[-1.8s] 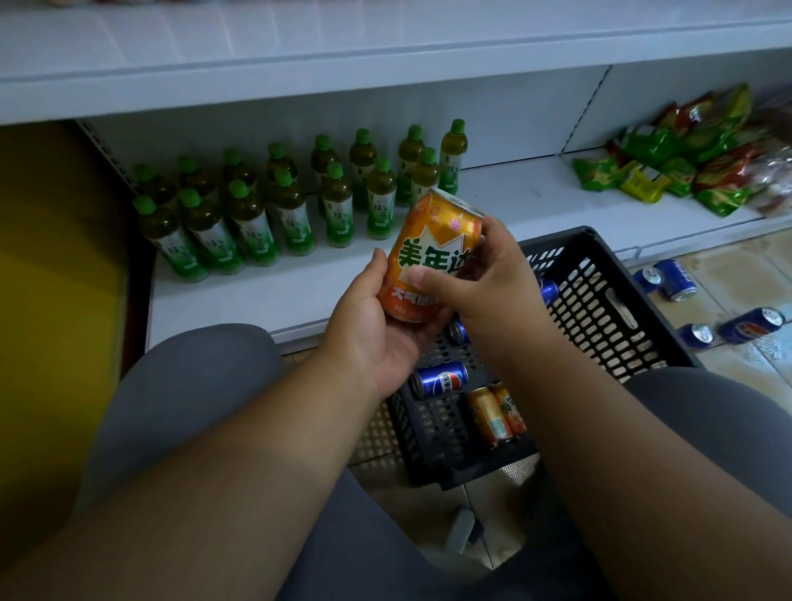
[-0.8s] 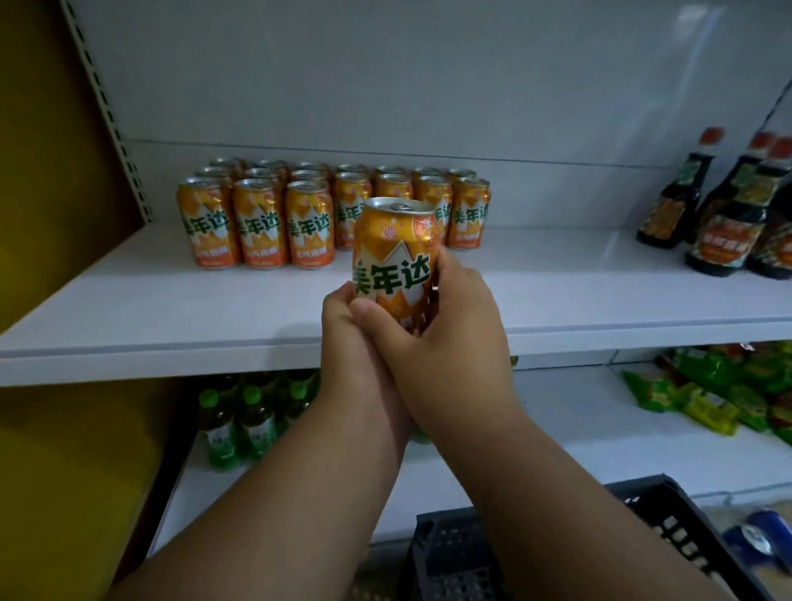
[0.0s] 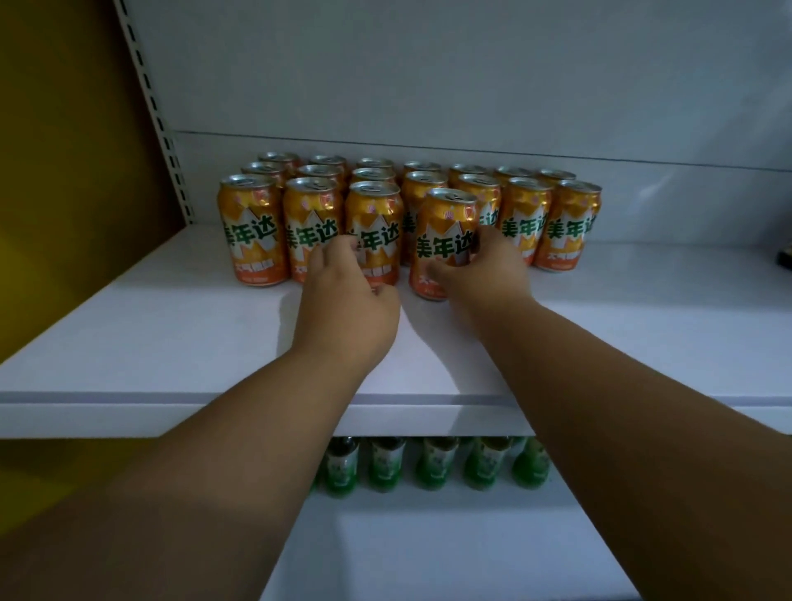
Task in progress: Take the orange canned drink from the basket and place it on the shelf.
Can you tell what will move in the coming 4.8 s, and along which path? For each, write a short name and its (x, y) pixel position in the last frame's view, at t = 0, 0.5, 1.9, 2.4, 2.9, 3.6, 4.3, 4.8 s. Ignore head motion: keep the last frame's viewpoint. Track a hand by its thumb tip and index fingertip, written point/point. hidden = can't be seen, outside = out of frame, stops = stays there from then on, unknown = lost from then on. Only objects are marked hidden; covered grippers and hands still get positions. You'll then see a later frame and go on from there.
left hand: (381, 279)/(353, 234) (384, 282)/(357, 219) outside outside outside outside outside (607, 547)/(670, 547)
right hand: (421, 260)/(451, 239) (408, 251)/(449, 221) outside outside outside outside outside outside/(663, 554)

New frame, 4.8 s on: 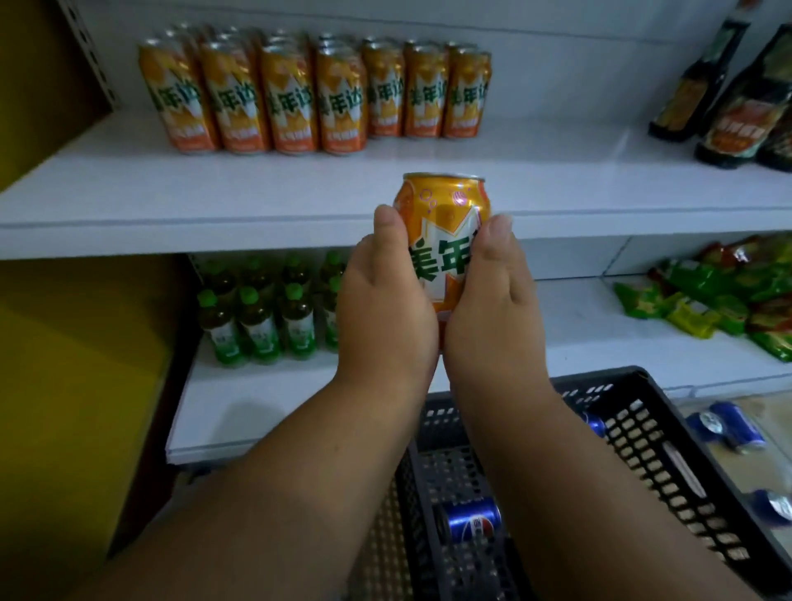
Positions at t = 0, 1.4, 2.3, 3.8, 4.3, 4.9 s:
orange Mirinda can: (442, 245) (391, 101) stops
orange Mirinda can: hidden hidden hidden (532, 557) (514, 552) (589, 446)
left hand: (388, 207)/(444, 235) (362, 157)/(348, 94) (494, 182)/(515, 119) (523, 558)/(518, 519) (501, 525)/(499, 505) (572, 423)/(573, 436)
right hand: (494, 225)/(436, 233) (370, 107)/(407, 90) (502, 171)/(536, 105) (528, 568)/(534, 556) (510, 552)/(523, 558) (612, 459)/(575, 447)

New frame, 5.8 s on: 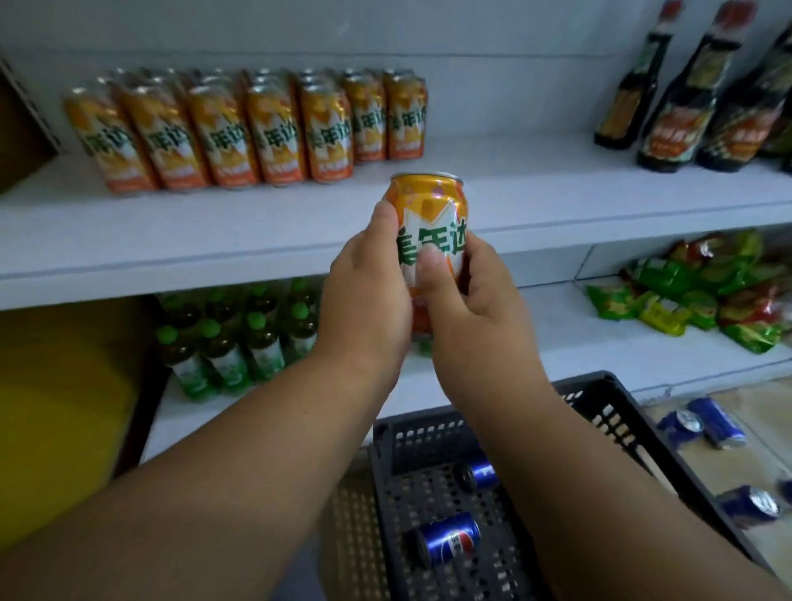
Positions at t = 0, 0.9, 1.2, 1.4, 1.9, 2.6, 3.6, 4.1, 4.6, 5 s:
orange Mirinda can: (427, 248) (393, 143) (384, 142) (384, 138) (383, 133) (372, 134) stops
orange Mirinda can: (555, 552) (555, 552) (555, 552) (555, 552) (555, 552) (555, 552) (555, 552) (554, 545) (515, 580) (509, 529)
left hand: (386, 205)/(433, 226) (354, 168)/(328, 141) (363, 178)/(329, 134) (367, 179)/(333, 132) (363, 179)/(340, 140) (457, 255)/(484, 172) (546, 516)/(544, 477) (523, 548)/(515, 532) (485, 562)/(478, 563) (488, 502)/(498, 518)
right hand: (428, 247)/(411, 242) (368, 151)/(390, 129) (360, 151)/(385, 126) (362, 150)/(388, 126) (351, 152)/(387, 128) (483, 252)/(529, 167) (550, 532)/(580, 517) (526, 551)/(537, 553) (505, 560)/(519, 555) (492, 515)/(515, 531)

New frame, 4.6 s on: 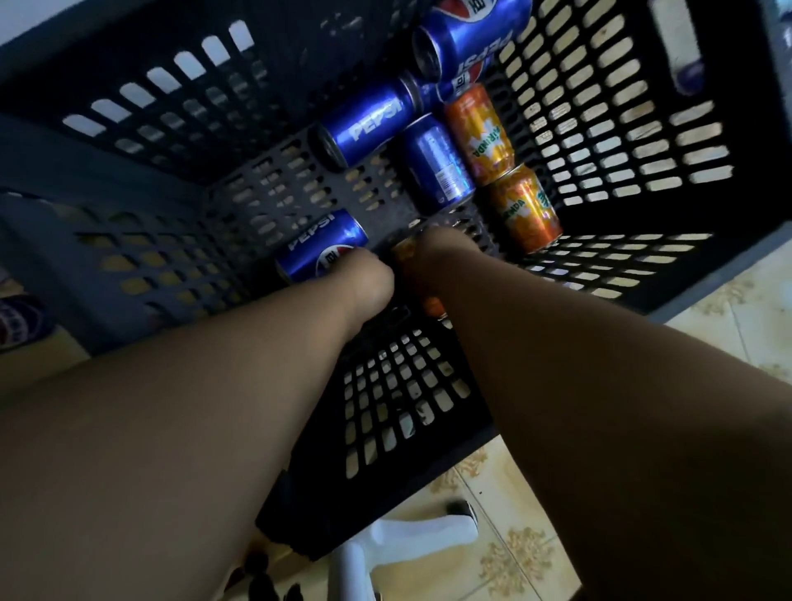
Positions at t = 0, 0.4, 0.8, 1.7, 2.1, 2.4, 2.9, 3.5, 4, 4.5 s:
orange Mirinda can: (421, 273) (400, 243) hidden hidden hidden hidden hidden hidden hidden hidden
left hand: (379, 271)/(373, 268) (358, 211)/(380, 231) unknown
right hand: (405, 259)/(425, 239) (366, 236)/(410, 238) unknown

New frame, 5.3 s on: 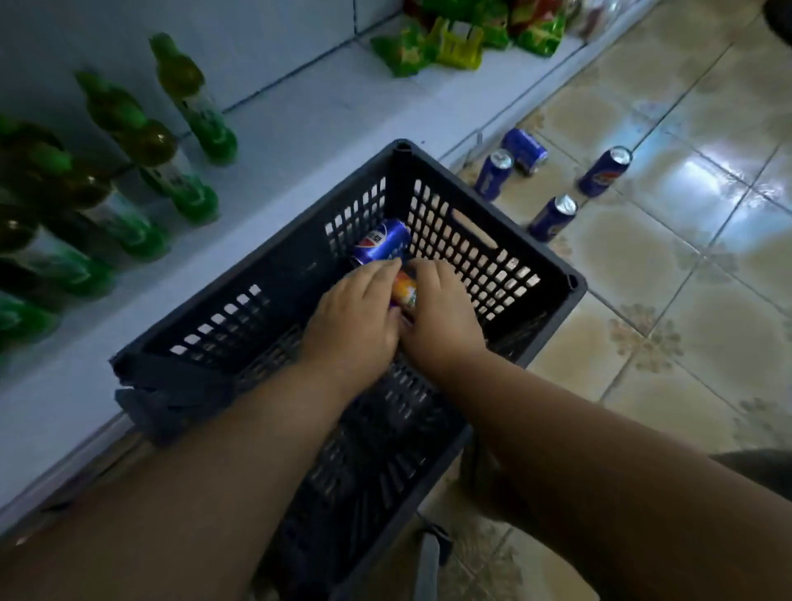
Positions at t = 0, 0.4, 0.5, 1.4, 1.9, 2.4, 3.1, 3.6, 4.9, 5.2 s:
orange Mirinda can: (403, 291) (403, 291) (405, 288) (359, 290) (138, 403) outside outside hidden hidden hidden
left hand: (393, 310)/(391, 260) (391, 314)/(386, 275) (390, 313)/(385, 277) (337, 294)/(320, 261) (29, 355)/(51, 358) outside outside unknown
right hand: (394, 310)/(407, 268) (407, 319)/(430, 296) (405, 315)/(425, 291) (371, 319)/(367, 280) (137, 451)/(137, 335) outside unknown

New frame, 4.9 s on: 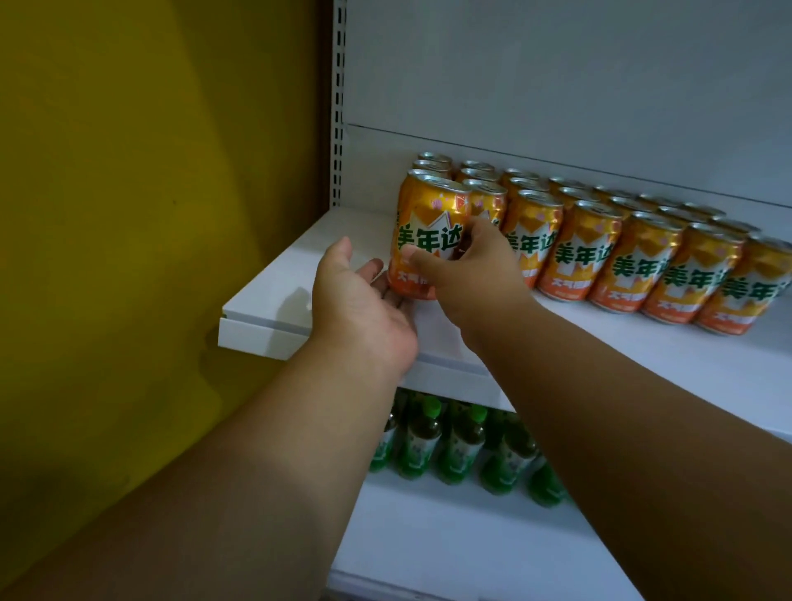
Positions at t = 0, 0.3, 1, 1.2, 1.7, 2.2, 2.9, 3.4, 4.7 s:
left hand: (353, 239)/(387, 263) (353, 225)/(377, 241) (377, 234)/(393, 236) (432, 268)/(429, 221) outside outside outside outside (577, 594)/outside
right hand: (404, 246)/(434, 228) (393, 252)/(422, 234) (395, 251)/(447, 219) (444, 273)/(502, 211) outside outside outside outside outside

